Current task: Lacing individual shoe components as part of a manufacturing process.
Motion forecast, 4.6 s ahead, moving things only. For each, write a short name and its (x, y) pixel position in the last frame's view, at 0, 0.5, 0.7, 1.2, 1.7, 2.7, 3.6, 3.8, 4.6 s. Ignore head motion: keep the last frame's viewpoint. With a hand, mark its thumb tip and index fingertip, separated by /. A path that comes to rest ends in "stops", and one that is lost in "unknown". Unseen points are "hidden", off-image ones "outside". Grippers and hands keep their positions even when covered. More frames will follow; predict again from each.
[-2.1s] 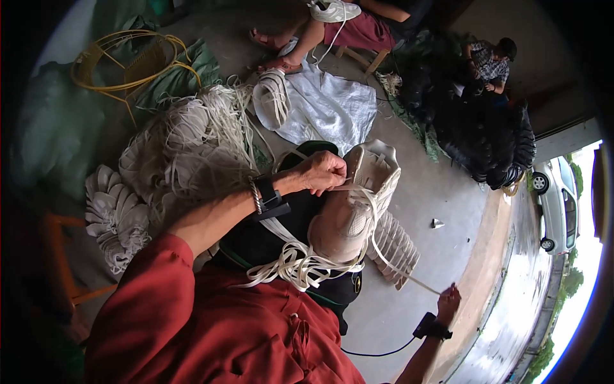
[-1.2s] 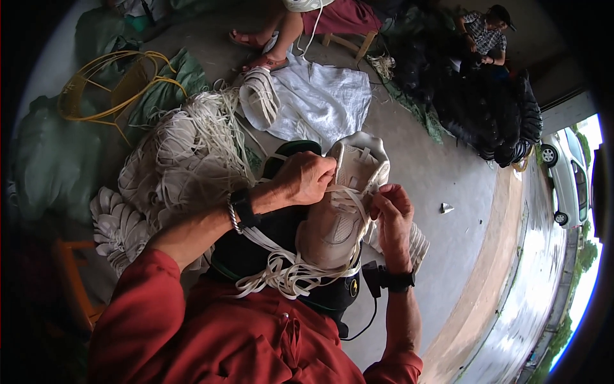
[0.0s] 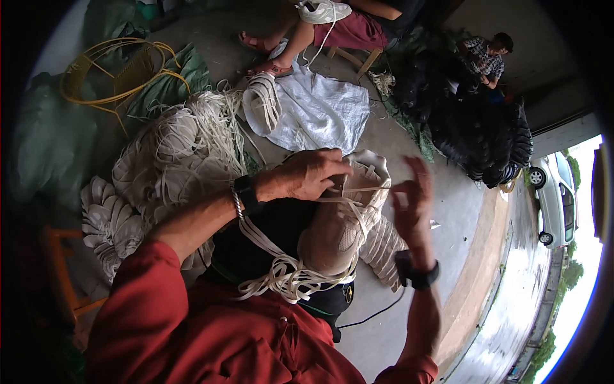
flat white shoelace: (353, 200) (364, 216) (358, 213) (361, 220) (353, 207) (355, 210) (330, 192) (327, 195) (350, 202)
left hand: (330, 183)/(346, 174) (364, 206)/(358, 211) (375, 268)/(372, 269) (370, 204)/(374, 200) (334, 182)/(333, 177) (344, 191)/(341, 185) (310, 164)/(306, 163) (309, 190)/(306, 189) (335, 229)/(337, 225)
right hand: (396, 192)/(397, 183) (375, 209)/(373, 194) (378, 206)/(371, 191) (378, 209)/(378, 202) (360, 189)/(359, 178) (370, 198)/(370, 191) (351, 193)/(349, 187) (350, 184)/(347, 179) (279, 190)/(276, 177)

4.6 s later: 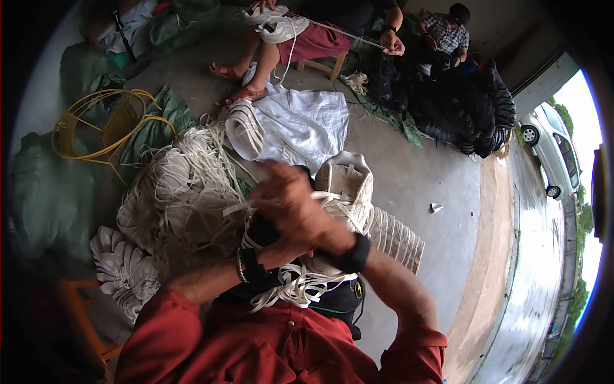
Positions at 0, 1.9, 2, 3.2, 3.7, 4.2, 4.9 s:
flat white shoelace: (334, 203) (345, 215) (345, 215) (333, 199) (332, 197) (338, 198) (338, 197)
left hand: (328, 231)/(329, 227) (334, 192)/(334, 186) (334, 192)/(334, 186) (316, 191)/(313, 191) (310, 189)/(308, 188) (297, 183)/(292, 184) (192, 155)/(190, 151)
right hand: (265, 205)/(258, 195) (346, 197)/(341, 175) (346, 197)/(341, 176) (353, 194)/(353, 190) (356, 189)/(356, 185) (397, 177)/(398, 168) (510, 264)/(508, 267)

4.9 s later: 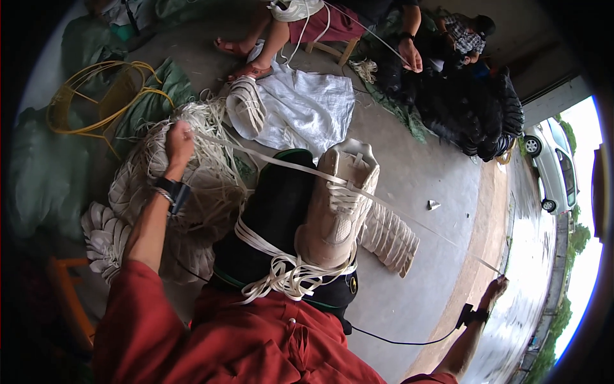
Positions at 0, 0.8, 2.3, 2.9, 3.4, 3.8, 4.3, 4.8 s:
flat white shoelace: (344, 188) (342, 190) (347, 191) (330, 189) (343, 192) (347, 193) (345, 190) (350, 207)
left hand: (196, 131)/(194, 127) (314, 179)/(339, 171) (263, 141)/(269, 144) (149, 172)/(147, 173) (243, 144)/(244, 148) (327, 176)/(324, 177) stops
right hand: (504, 277)/(501, 280) (509, 285)/(507, 289) (380, 201)/(376, 195) (382, 199)/(378, 197) (370, 197)/(366, 198) (371, 192)/(373, 190) (367, 177)/(367, 171) (344, 179)/(343, 172)

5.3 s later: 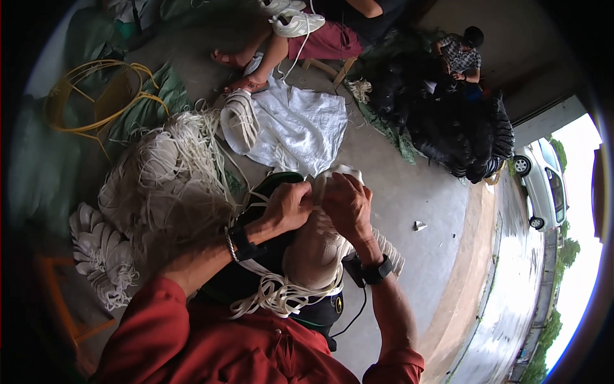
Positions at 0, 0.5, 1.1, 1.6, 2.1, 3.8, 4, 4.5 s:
left hand: (314, 202)/(304, 199) (314, 207)/(311, 207) (314, 206)/(312, 204) (311, 199)/(309, 202) (315, 203)/(310, 203) (351, 214)/(348, 217) (353, 281)/(354, 283) (344, 208)/(350, 204)
right hand: (326, 202)/(326, 197) (328, 204)/(327, 189) (323, 200)/(327, 193) (325, 199)/(328, 195) (331, 204)/(331, 199) (356, 217)/(354, 199) (354, 211)/(350, 194) (355, 213)/(354, 208)

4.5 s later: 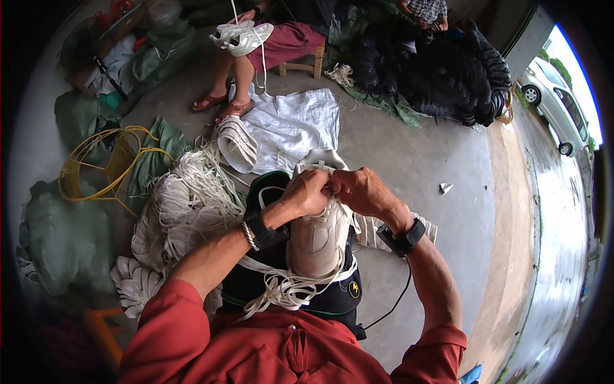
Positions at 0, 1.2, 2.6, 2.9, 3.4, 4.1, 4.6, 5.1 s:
flat white shoelace: (323, 210) (315, 190) (324, 194) (323, 194) (322, 195) (319, 193) (335, 195) (337, 196)
left hand: (330, 190)/(334, 183) (229, 159)/(232, 161) (286, 187)/(279, 196) (284, 184)/(277, 193) (284, 193)/(280, 196) (236, 177)/(241, 172) (299, 179)/(299, 186) (298, 187)/(297, 191)
right hand: (340, 190)/(337, 186) (347, 154)/(340, 167) (361, 161)/(350, 166) (356, 184)/(360, 188) (362, 203)/(360, 203) (397, 177)/(382, 184) (500, 216)/(497, 209) (491, 225)/(489, 225)

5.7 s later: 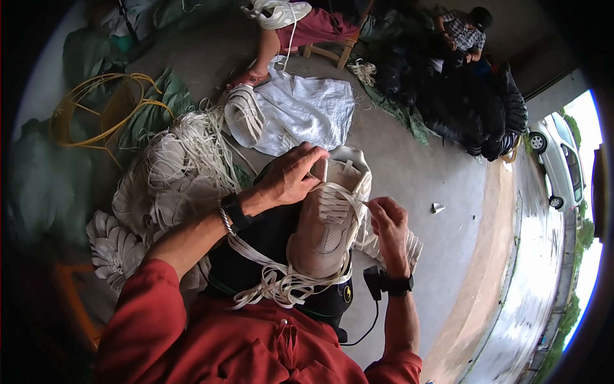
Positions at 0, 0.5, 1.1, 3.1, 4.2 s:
left hand: (317, 177)/(322, 163) (314, 176)/(319, 170) (331, 188)/(333, 186) (277, 140)/(279, 141) (296, 137)/(303, 134)
right hand: (373, 203)/(368, 207) (362, 204)/(361, 197) (364, 197)/(365, 197) (374, 174)/(361, 173) (467, 201)/(464, 197)

